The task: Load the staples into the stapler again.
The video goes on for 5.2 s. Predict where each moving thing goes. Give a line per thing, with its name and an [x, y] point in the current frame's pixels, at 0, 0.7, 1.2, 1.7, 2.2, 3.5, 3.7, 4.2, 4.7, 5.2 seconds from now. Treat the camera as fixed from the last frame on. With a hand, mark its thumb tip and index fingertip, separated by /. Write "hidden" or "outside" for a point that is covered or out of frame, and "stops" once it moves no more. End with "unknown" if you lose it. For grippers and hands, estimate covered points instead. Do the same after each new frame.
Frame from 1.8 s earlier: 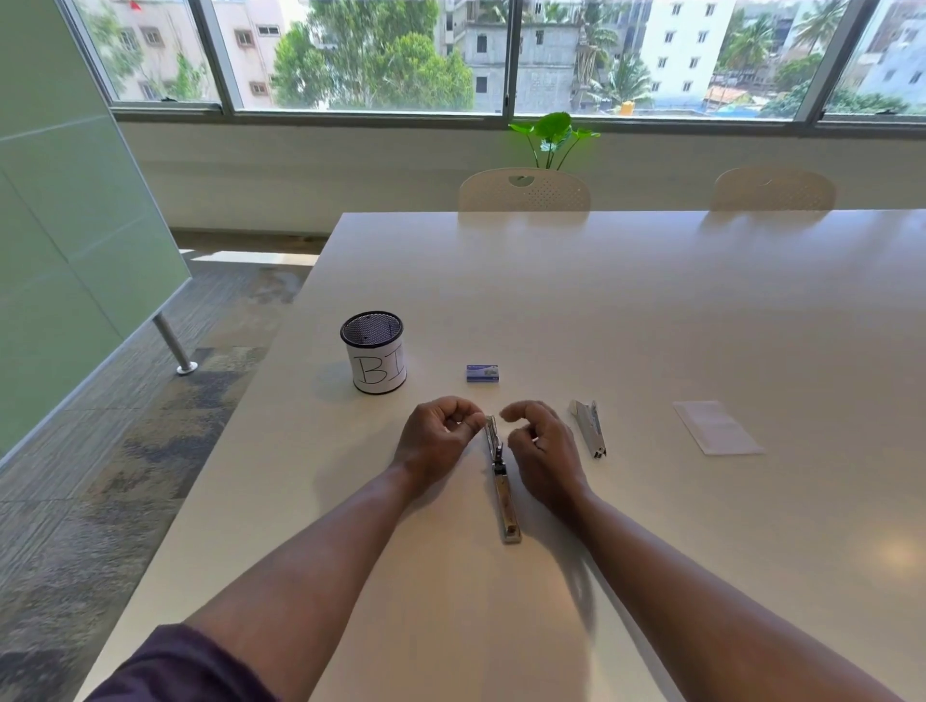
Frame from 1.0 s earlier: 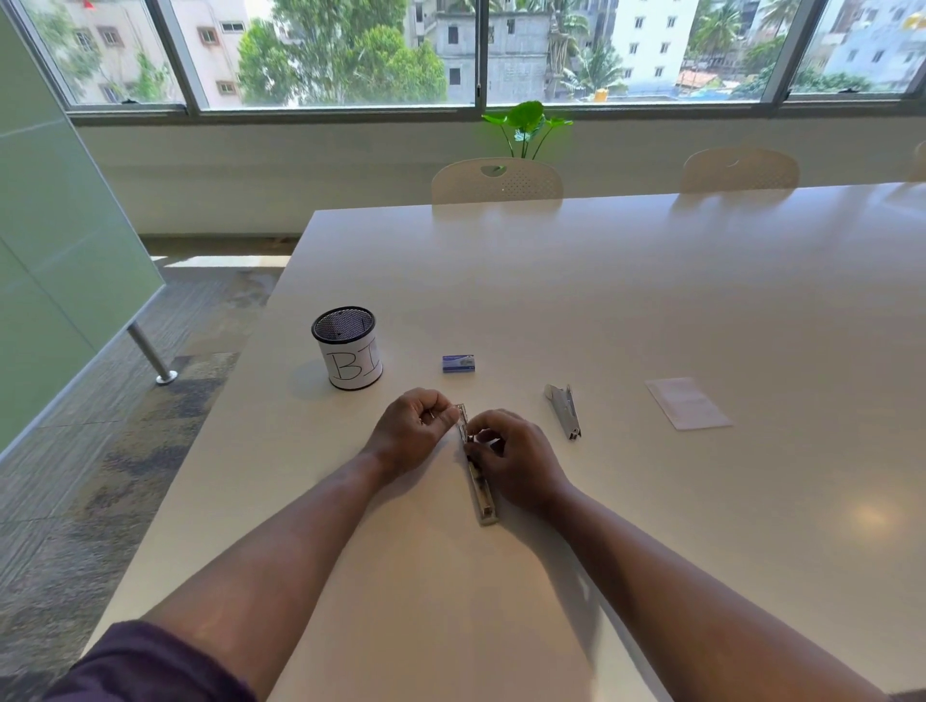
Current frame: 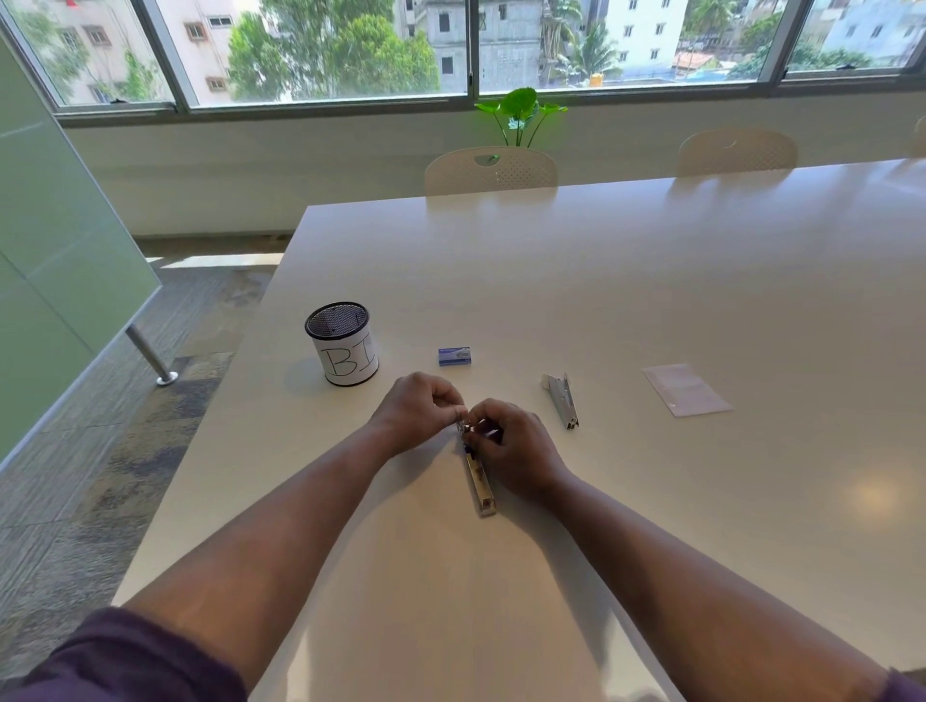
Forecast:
metal stapler with dark grip: [475, 457] [471, 455] [473, 455] [472, 458] [470, 464] [468, 438] [472, 432] [458, 421] [452, 421] [455, 406]
left hand: [462, 411]/[461, 411] [464, 420]/[455, 391] [454, 407]/[456, 400] [451, 406]/[455, 402] [453, 406]/[455, 403] [450, 393]/[447, 402] [442, 386]/[440, 391] [439, 390]/[429, 376] [426, 392]/[423, 379] [463, 404]/[473, 397]
right hand: [470, 437]/[467, 432] [471, 437]/[469, 433] [469, 437]/[468, 432] [464, 432]/[458, 414] [454, 429]/[452, 411] [466, 444]/[476, 386] [465, 436]/[484, 379] [460, 436]/[467, 397] [468, 425]/[489, 395] [455, 420]/[451, 388]

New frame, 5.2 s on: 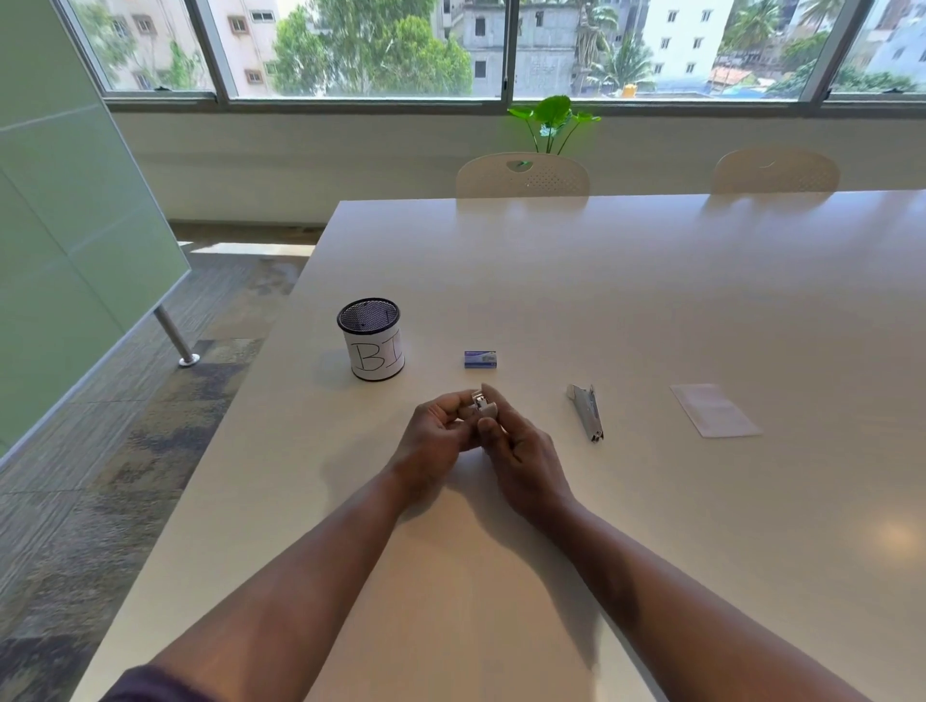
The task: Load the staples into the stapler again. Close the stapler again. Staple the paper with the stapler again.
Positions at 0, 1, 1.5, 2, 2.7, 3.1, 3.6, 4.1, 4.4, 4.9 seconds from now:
metal stapler with dark grip: [482, 410] [480, 439] [478, 435] [498, 439] [724, 413] [737, 421] [724, 423] [726, 424] [727, 423] [744, 413]
small white paper: [715, 410] [715, 410] [715, 410] [715, 410] [715, 410] [715, 410] [723, 408] [718, 405] [729, 401] [691, 380]
left hand: [491, 408]/[500, 402] [468, 409]/[458, 424] [462, 400]/[473, 422] [480, 409]/[488, 437] [670, 417]/[660, 415] [693, 412]/[676, 397] [700, 403]/[696, 401] [689, 419]/[675, 398] [699, 422]/[699, 396] [657, 382]/[651, 362]
right hand: [482, 423]/[479, 391] [462, 443]/[493, 463] [459, 443]/[484, 442] [487, 450]/[505, 434] [717, 428]/[729, 427] [728, 427]/[740, 411] [738, 429]/[729, 410] [733, 435]/[727, 416] [733, 435]/[732, 414] [719, 404]/[728, 400]

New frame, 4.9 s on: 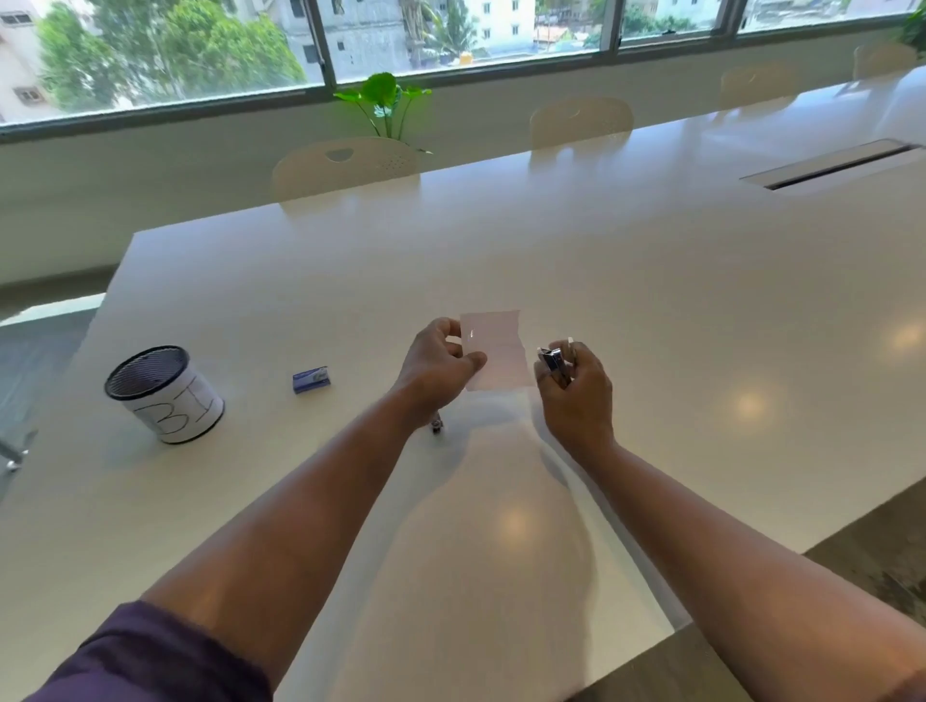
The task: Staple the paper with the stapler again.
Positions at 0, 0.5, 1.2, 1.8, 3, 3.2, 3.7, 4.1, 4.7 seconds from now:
metal stapler with dark grip: [557, 365] [394, 372] [334, 415] [336, 392] [346, 393] [350, 396] [334, 405] [338, 415] [339, 412]
small white paper: [495, 350] [330, 407] [278, 452] [287, 441] [301, 439] [298, 443] [288, 471] [294, 484] [302, 479]
left hand: [475, 358]/[466, 340] [316, 400]/[336, 395] [276, 441]/[287, 433] [277, 424]/[286, 417] [295, 440]/[288, 423] [290, 435]/[277, 423] [286, 443]/[279, 433] [295, 454]/[288, 443] [298, 448]/[293, 439]
right hand: [535, 363]/[542, 356] [359, 391]/[364, 368] [333, 431]/[300, 415] [305, 415]/[316, 409] [317, 421]/[326, 412] [314, 421]/[330, 413] [304, 430]/[310, 416] [309, 439]/[333, 435] [310, 431]/[333, 433]

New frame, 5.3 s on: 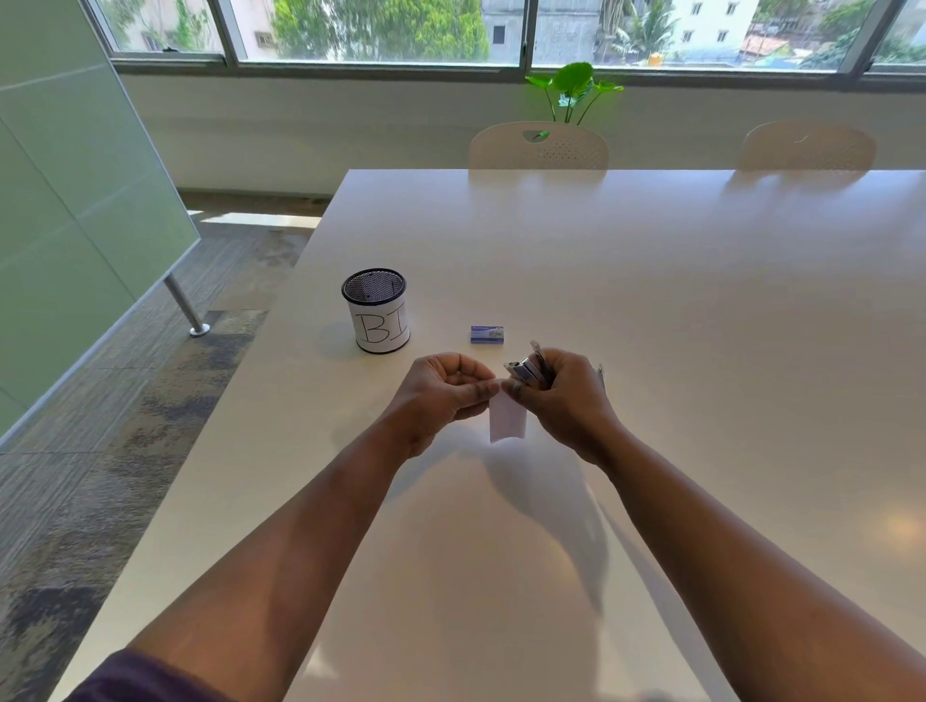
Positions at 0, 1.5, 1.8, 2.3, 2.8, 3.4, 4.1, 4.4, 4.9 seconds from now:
metal stapler with dark grip: [530, 372] [528, 383] [523, 380] [527, 374] [545, 368] [541, 392] [514, 401] [516, 401] [520, 407]
small white paper: [506, 412] [497, 429] [491, 424] [488, 411] [493, 398] [484, 342] [506, 355] [509, 357] [514, 365]
left hand: [495, 386]/[491, 380] [499, 392]/[496, 394] [491, 377]/[493, 391] [476, 360]/[475, 379] [469, 383]/[468, 374] [464, 358]/[462, 338] [488, 371]/[488, 346] [491, 371]/[492, 346] [495, 378]/[495, 355]
right hand: [504, 378]/[523, 387] [493, 396]/[519, 392] [496, 396]/[516, 394] [492, 383]/[512, 380] [512, 380]/[536, 378] [520, 357]/[516, 377] [499, 365]/[493, 357] [500, 365]/[494, 358] [505, 371]/[501, 365]

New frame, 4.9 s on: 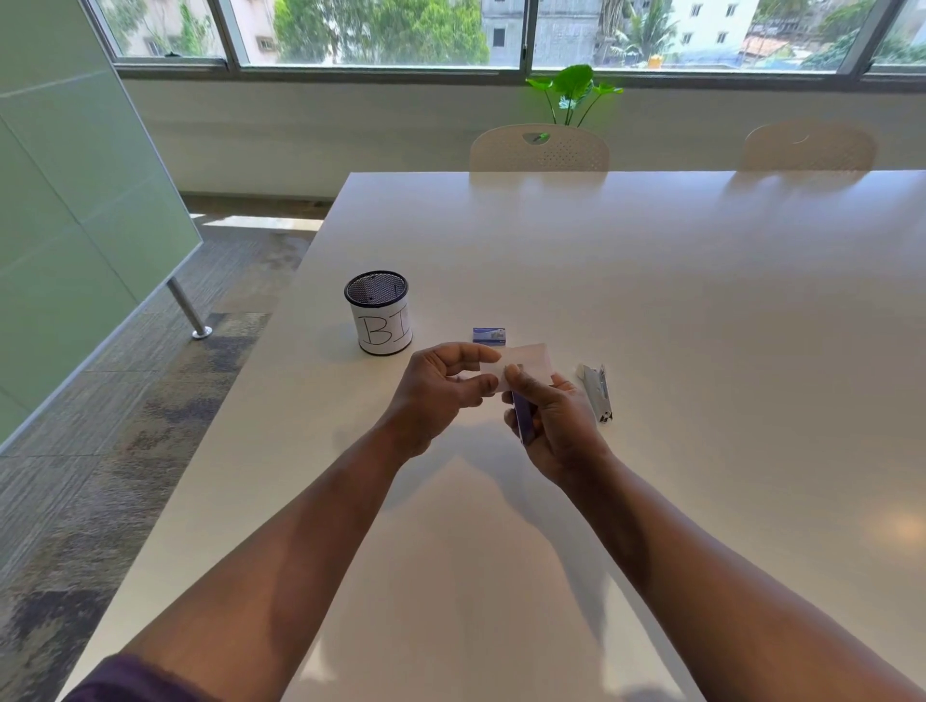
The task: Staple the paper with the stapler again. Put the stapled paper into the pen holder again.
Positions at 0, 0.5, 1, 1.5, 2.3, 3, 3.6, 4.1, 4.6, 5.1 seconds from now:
small white paper: [517, 366] [502, 351] [490, 347] [483, 351] [499, 346] [490, 354] [486, 360] stops
left hand: [497, 379]/[498, 356] [482, 367]/[482, 345] [469, 363]/[468, 342] [463, 366]/[463, 345] [471, 352]/[454, 345] [475, 351]/[475, 332] [473, 356]/[474, 350] [478, 356]/[474, 353] [485, 375]/[480, 347] [475, 351]/[471, 348]
right hand: [507, 372]/[503, 366] [499, 383]/[496, 377] [513, 364]/[539, 372] [506, 370]/[532, 379] [527, 319]/[512, 349] [510, 350]/[514, 331] [516, 355]/[501, 346] stops

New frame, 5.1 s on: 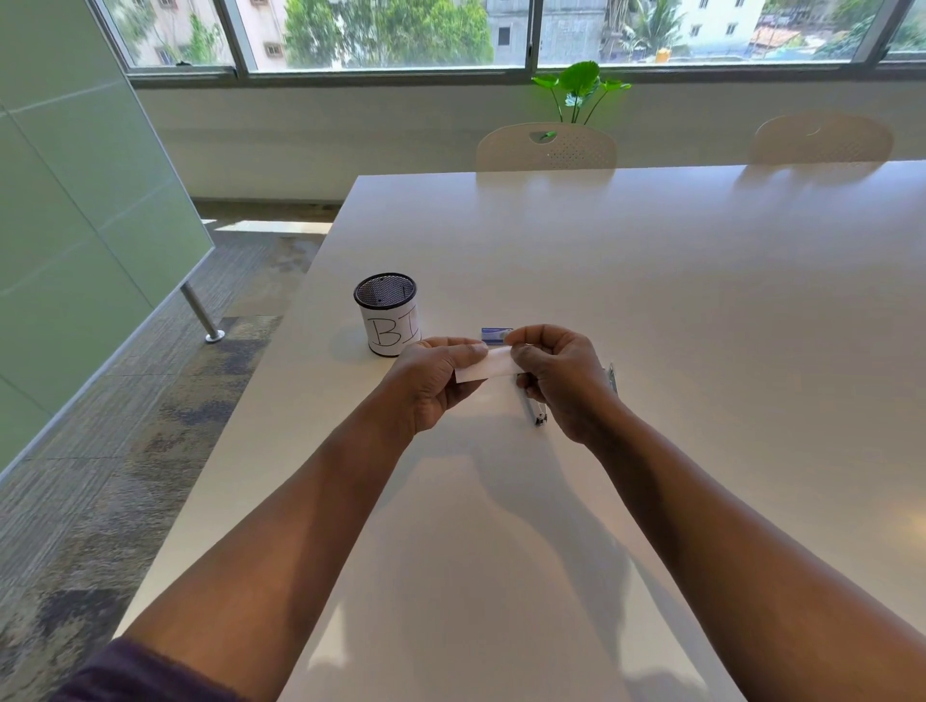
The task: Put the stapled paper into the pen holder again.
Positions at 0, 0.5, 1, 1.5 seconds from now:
small white paper: [491, 365] [491, 354] [483, 323] [412, 263]
left hand: [484, 352]/[480, 349] [484, 371]/[480, 337] [467, 361]/[453, 344] [460, 357]/[455, 354]
right hand: [521, 352]/[508, 348] [515, 347]/[517, 329] [498, 330]/[502, 326] [436, 255]/[424, 256]

